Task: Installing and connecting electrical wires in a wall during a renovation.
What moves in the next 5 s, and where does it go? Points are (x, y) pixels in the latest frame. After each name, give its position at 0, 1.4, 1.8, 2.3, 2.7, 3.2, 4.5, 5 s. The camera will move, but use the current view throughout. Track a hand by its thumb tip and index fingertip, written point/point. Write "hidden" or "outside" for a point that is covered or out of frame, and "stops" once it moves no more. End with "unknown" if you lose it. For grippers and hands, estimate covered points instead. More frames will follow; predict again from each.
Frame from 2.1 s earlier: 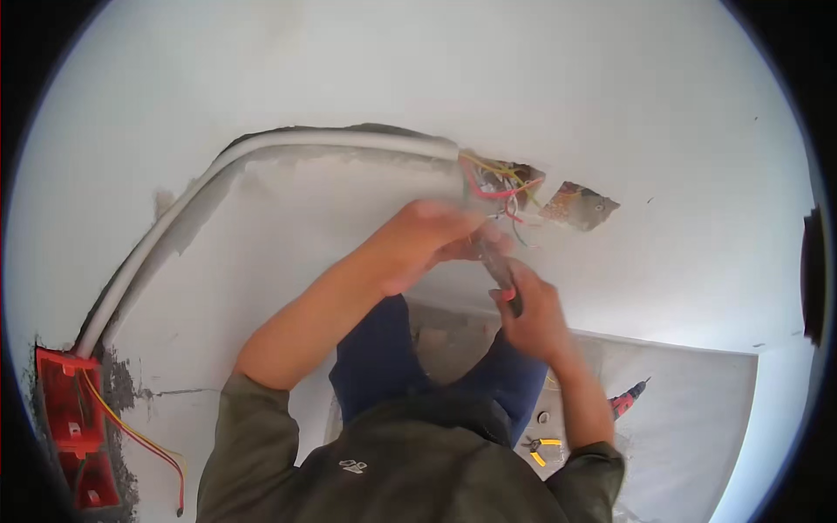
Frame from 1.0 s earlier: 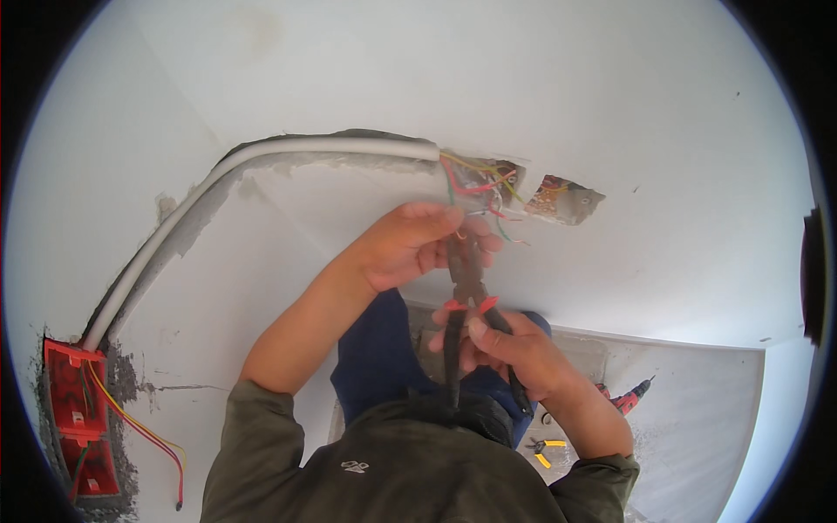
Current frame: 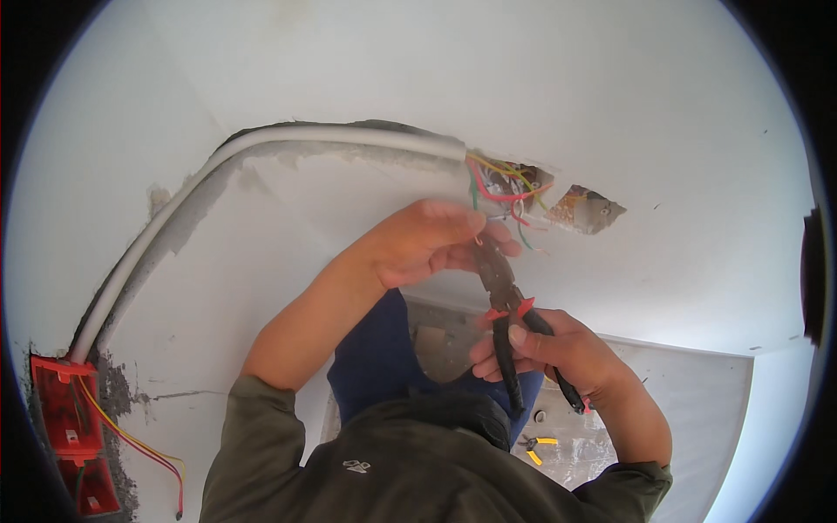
pliers with red and black handles: (506, 303) (469, 300) (479, 305) (496, 291) (480, 296) (483, 304) (477, 298) (550, 363)
left hand: (477, 208)/(503, 234) (472, 202)/(495, 226) (467, 204)/(504, 233) (471, 199)/(502, 228) (476, 190)/(501, 224) (488, 198)/(503, 226) (485, 190)/(510, 217) (465, 211)/(505, 232)
right hand: (511, 327)/(486, 323) (450, 320)/(438, 316) (474, 328)/(457, 317) (488, 323)/(486, 303) (466, 325)/(458, 315) (481, 334)/(464, 297) (497, 328)/(448, 316) (550, 384)/(523, 357)

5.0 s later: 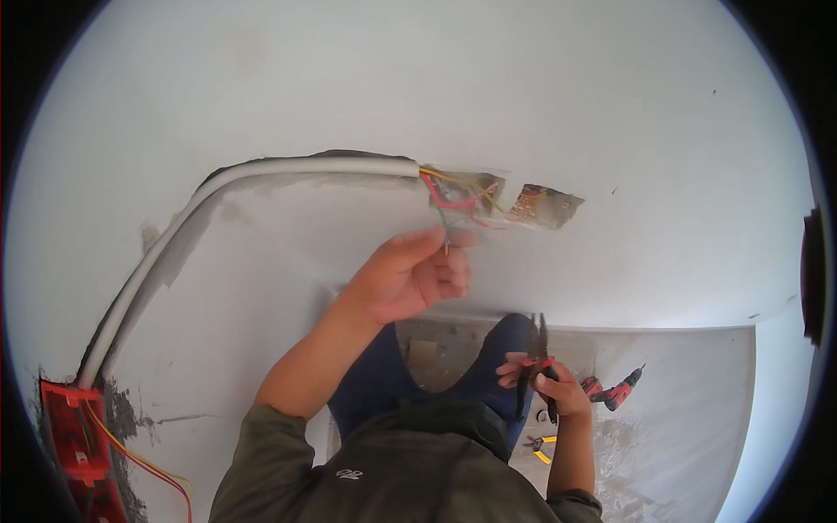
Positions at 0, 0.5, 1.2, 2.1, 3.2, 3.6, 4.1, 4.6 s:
pliers with red and black handles: (538, 361) (564, 384) (547, 398) hidden hidden hidden hidden hidden
left hand: (431, 224)/(472, 238) (426, 219)/(450, 243) (419, 299)/(444, 297) (474, 246)/(492, 240) (485, 242)/(492, 232) (486, 242)/(492, 236) (476, 246)/(484, 231) (470, 237)/(480, 232)
right hand: (539, 380)/(512, 358) (566, 381)/(555, 375) (535, 395)/(536, 394) (575, 336)/(574, 330) (511, 230)/(504, 218) (503, 246)/(501, 233) (493, 258)/(490, 254) (489, 261)/(493, 262)

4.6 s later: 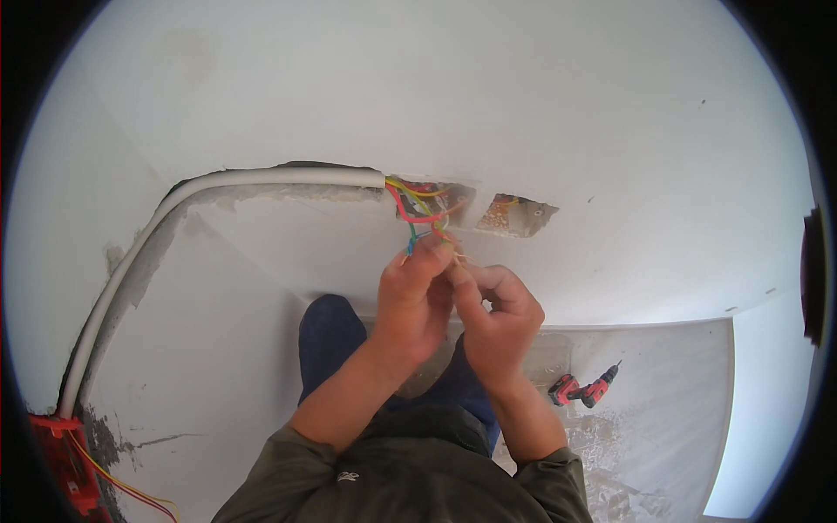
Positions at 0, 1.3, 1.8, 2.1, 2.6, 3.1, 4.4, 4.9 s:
left hand: (438, 247)/(448, 242) (440, 246)/(448, 252) (433, 243)/(441, 251) (431, 244)/(440, 248) (429, 244)/(441, 246) (432, 242)/(440, 246) (385, 225)/(388, 224) (417, 267)/(441, 256)
right hand: (458, 271)/(462, 272) (481, 260)/(484, 257) (465, 253)/(464, 261) (463, 270)/(476, 246) (454, 270)/(458, 263) (459, 270)/(453, 270) (454, 262)/(459, 267) (459, 254)/(451, 270)

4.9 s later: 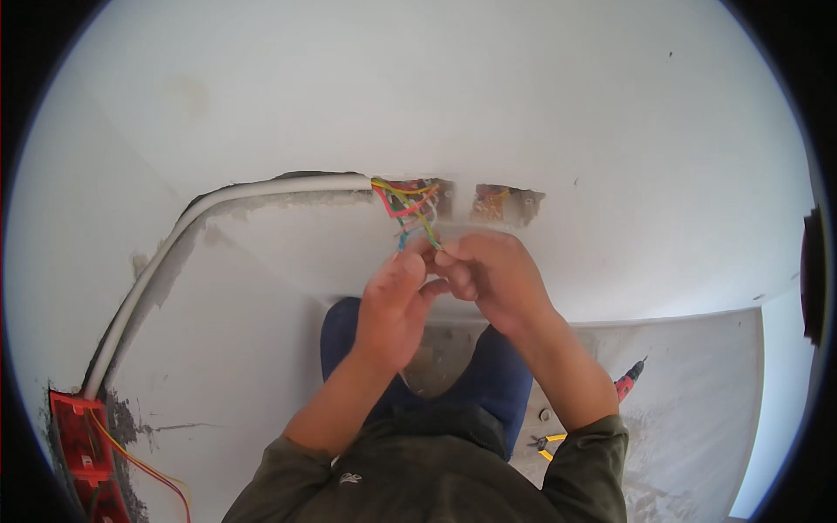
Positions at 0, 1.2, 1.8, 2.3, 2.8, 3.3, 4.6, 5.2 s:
pliers with red and black handles: hidden hidden (567, 331) (511, 270) (494, 294) (518, 286) (516, 287) (499, 282)
left hand: (412, 259)/(439, 248) (403, 223)/(415, 235) (418, 222)/(430, 230) (423, 223)/(435, 228) (420, 226)/(434, 232) (425, 229)/(439, 238) stops
right hand: (453, 245)/(447, 261) (499, 434)/(506, 429) (564, 348)/(555, 337) (531, 290)/(517, 271) (502, 311)/(502, 321) (523, 313)/(515, 281) (520, 315)/(518, 278) (514, 305)/(515, 285)

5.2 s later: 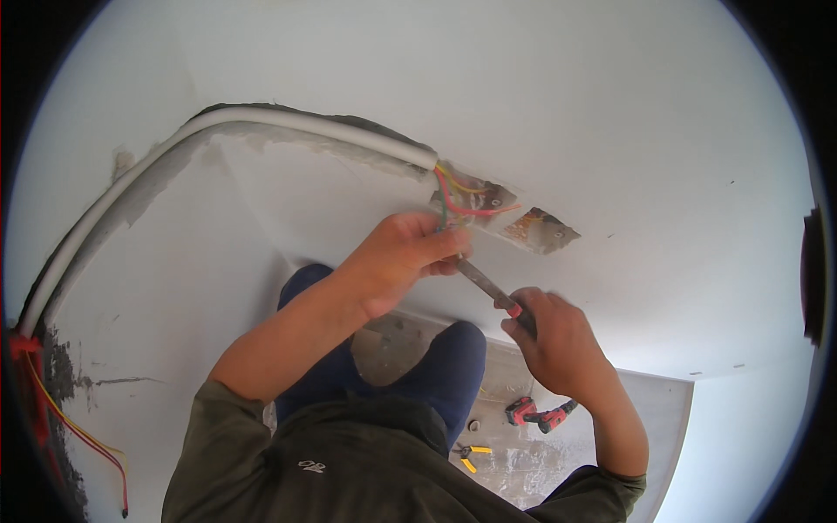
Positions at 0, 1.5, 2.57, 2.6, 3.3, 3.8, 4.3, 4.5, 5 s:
pliers with red and black handles: (504, 299) (486, 306) (487, 306) (487, 307) (477, 320) (457, 338) (452, 338) (450, 331) (473, 330)
right hand: (512, 325)/(517, 306) (488, 332)/(485, 322) (484, 331)/(483, 314) (483, 333)/(482, 317) (471, 338)/(453, 345) (464, 360)/(419, 336) (449, 360)/(402, 330) (453, 353)/(400, 328) (488, 351)/(446, 353)

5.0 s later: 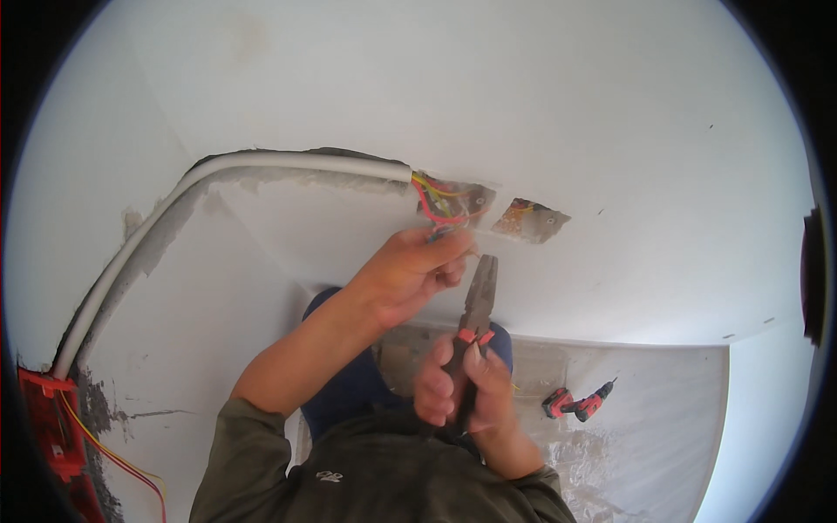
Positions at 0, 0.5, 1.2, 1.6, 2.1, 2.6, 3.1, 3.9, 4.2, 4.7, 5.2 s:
pliers with red and black handles: (473, 329) (501, 291) (475, 297) (473, 300) (485, 303) (496, 306) (499, 304) (519, 279) (524, 277) (518, 288) (524, 306)
right hand: (491, 348)/(450, 355) (488, 311)/(485, 300) (455, 324)/(461, 297) (453, 328)/(463, 294) (475, 328)/(471, 301) (484, 334)/(484, 312) (484, 329)/(484, 317) (534, 305)/(536, 259) (548, 288)/(546, 252) (528, 312)/(527, 291) (523, 331)/(525, 334)

